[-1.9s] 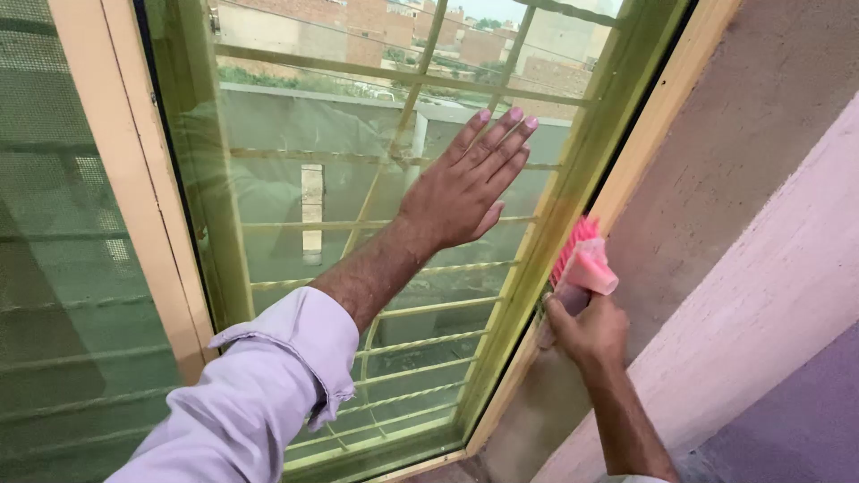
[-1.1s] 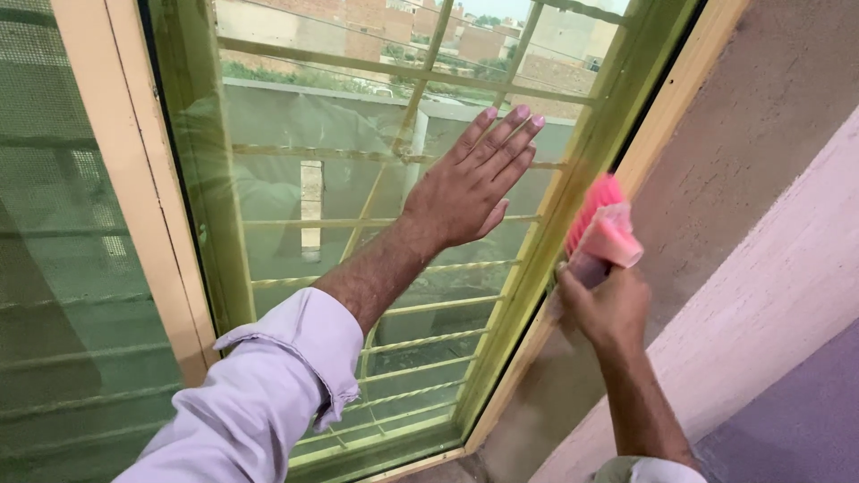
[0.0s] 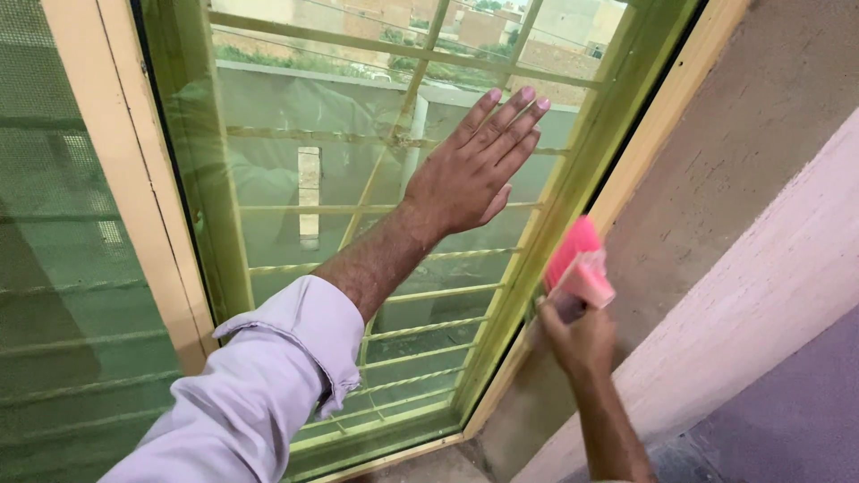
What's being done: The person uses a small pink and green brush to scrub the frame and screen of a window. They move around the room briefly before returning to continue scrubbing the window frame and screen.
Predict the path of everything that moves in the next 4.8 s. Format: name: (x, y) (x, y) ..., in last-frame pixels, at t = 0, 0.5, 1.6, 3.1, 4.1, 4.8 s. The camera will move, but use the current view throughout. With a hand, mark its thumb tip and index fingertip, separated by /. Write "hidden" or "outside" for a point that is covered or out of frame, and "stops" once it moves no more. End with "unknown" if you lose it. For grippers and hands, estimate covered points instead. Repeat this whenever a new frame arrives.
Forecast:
pink and green brush: (573, 283) (558, 299) (506, 370) (652, 144) outside outside
left hand: (507, 182)/(535, 122) (507, 183)/(536, 118) (509, 180)/(539, 118) (509, 176)/(549, 111) outside outside
right hand: (544, 308)/(569, 306) (534, 327)/(559, 325) (494, 402)/(512, 368) (616, 186)/(668, 147) (576, 12)/outside outside

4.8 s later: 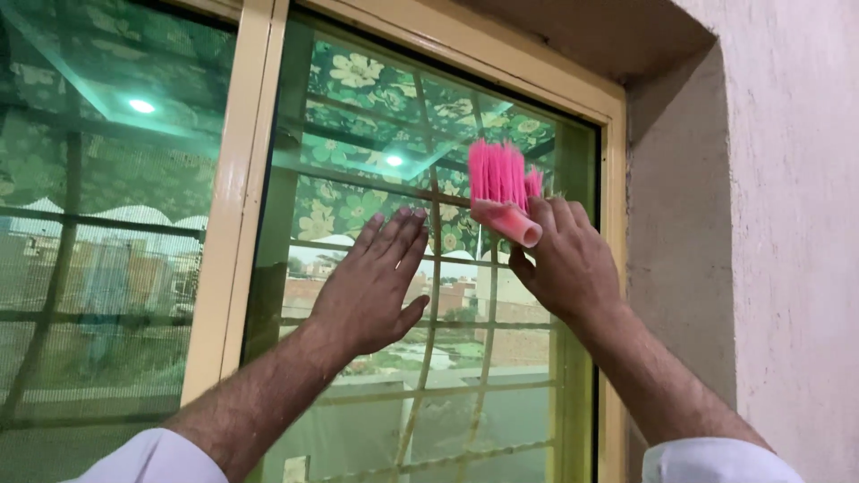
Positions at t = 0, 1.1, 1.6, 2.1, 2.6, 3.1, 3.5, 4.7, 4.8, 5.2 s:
pink and green brush: (519, 204) (483, 131) (471, 125) (467, 122) (476, 119) (477, 120) (453, 119) (488, 121) (491, 122) (518, 130)
left hand: (426, 302)/(423, 231) (410, 278)/(413, 228) (410, 275)/(407, 221) (411, 276)/(408, 218) (414, 273)/(411, 215) (415, 279)/(412, 221) (418, 282)/(417, 225) (433, 284)/(428, 239) stops
right hand: (513, 248)/(532, 203) (501, 185)/(504, 135) (488, 172)/(497, 127) (482, 172)/(492, 124) (488, 166)/(498, 122) (489, 163)/(500, 123) (471, 164)/(477, 119) (496, 161)/(505, 122) (497, 165)/(507, 124) (521, 173)/(533, 133)

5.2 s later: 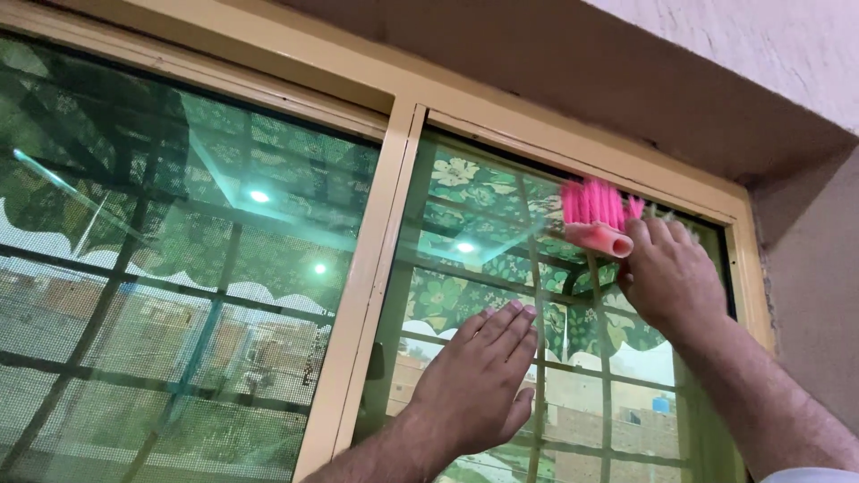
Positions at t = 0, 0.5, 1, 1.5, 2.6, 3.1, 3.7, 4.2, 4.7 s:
pink and green brush: (617, 225) (667, 241) (578, 207) (616, 227) (646, 232) (747, 283) (756, 266) (760, 318) (566, 206)
left hand: (531, 391)/(527, 331) (532, 393)/(529, 333) (536, 389)/(535, 332) (496, 292)/(495, 237) (496, 278)/(476, 220) (497, 281)/(476, 226) (496, 279)/(479, 220) stops
right hand: (624, 268)/(635, 228) (677, 270)/(690, 243) (592, 251)/(600, 204) (635, 280)/(634, 230) (651, 276)/(660, 230) (756, 321)/(789, 302) (746, 311)/(764, 281) (715, 316)/(776, 310) (565, 250)/(594, 206)

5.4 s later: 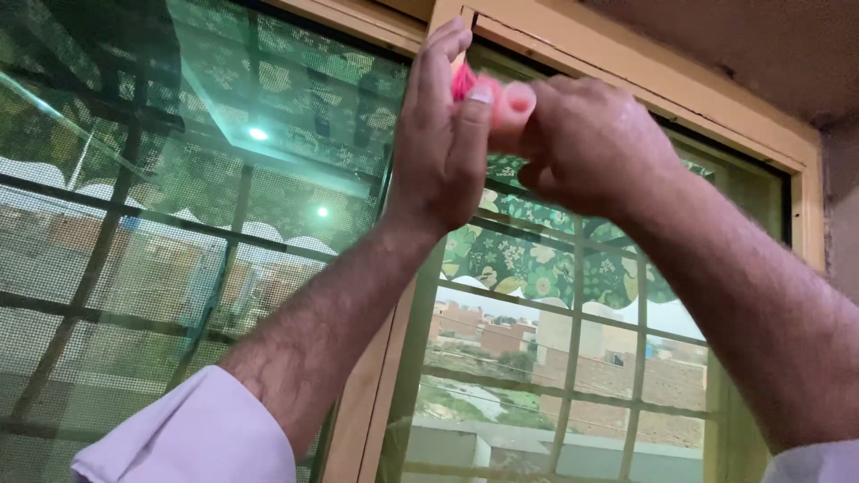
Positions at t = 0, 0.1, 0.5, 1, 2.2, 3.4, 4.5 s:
pink and green brush: (510, 123) (501, 140) (492, 239) (447, 389) (602, 186) (603, 219) (671, 155)
left hand: (476, 93)/(467, 31) (463, 94)/(461, 38) (459, 98)/(464, 45) (479, 124)/(477, 68) (489, 153)/(493, 91) (501, 159)/(500, 103) (500, 168)/(502, 110)
right hand: (552, 162)/(548, 133) (538, 176)/(523, 148) (525, 269)/(485, 237) (464, 434)/(449, 423) (605, 231)/(605, 169) (612, 260)/(608, 208) (681, 195)/(699, 159)

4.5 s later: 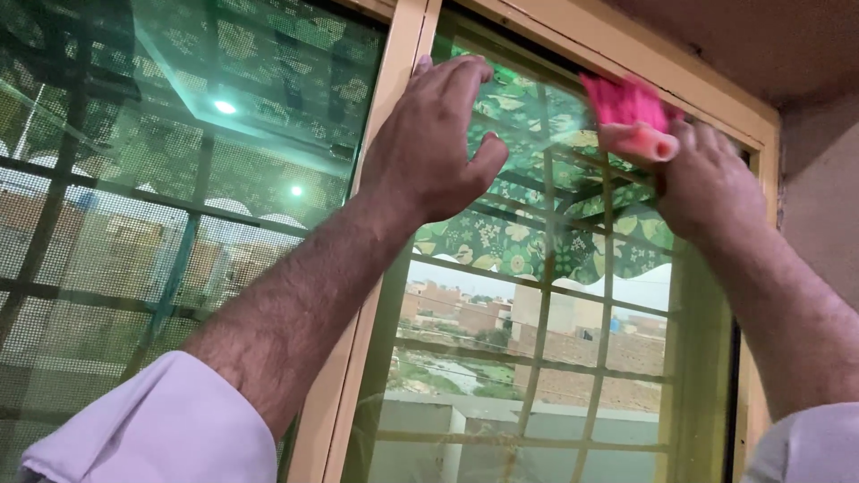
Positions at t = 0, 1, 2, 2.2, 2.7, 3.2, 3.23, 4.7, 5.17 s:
pink and green brush: (650, 130) (681, 145) (700, 164) (637, 144) (694, 196) (711, 218) (706, 216) (734, 339) (735, 333)
left hand: (483, 137)/(485, 75) (482, 142)/(482, 78) (485, 141)/(486, 76) (488, 151)/(486, 79) (487, 154)/(488, 91) (492, 161)/(491, 97) (493, 161)/(491, 98) (493, 151)/(490, 92) (493, 159)/(489, 102)
right hand: (657, 170)/(676, 134) (668, 195)/(701, 163) (699, 211)/(718, 177) (625, 194)/(640, 145) (697, 218)/(713, 209) (697, 239)/(729, 243) (697, 244)/(726, 241) (710, 370)/(754, 358) (723, 350)/(745, 354)

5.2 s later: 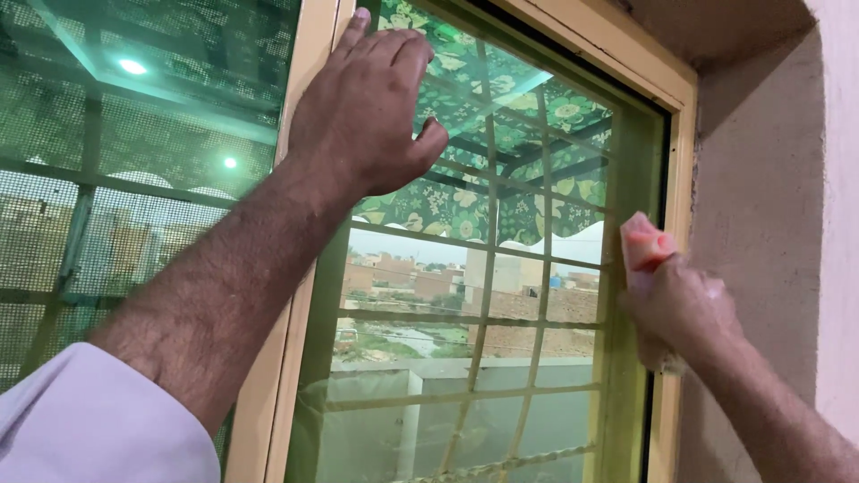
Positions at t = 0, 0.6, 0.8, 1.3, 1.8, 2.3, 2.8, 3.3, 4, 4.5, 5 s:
pink and green brush: (648, 282) (635, 298) (635, 297) (651, 347) (679, 366) (706, 408) outside outside outside outside outside
left hand: (424, 116)/(417, 53) (426, 120)/(416, 62) (428, 120)/(418, 58) (426, 117)/(384, 115) (500, 207)/(496, 149) (645, 434)/(617, 355) outside/(580, 453) outside outside outside outside
right hand: (637, 298)/(656, 300) (622, 326)/(655, 304) (619, 325)/(653, 299) (638, 374)/(670, 354) (656, 397)/(699, 393) (690, 456)/(730, 447) outside outside outside outside outside

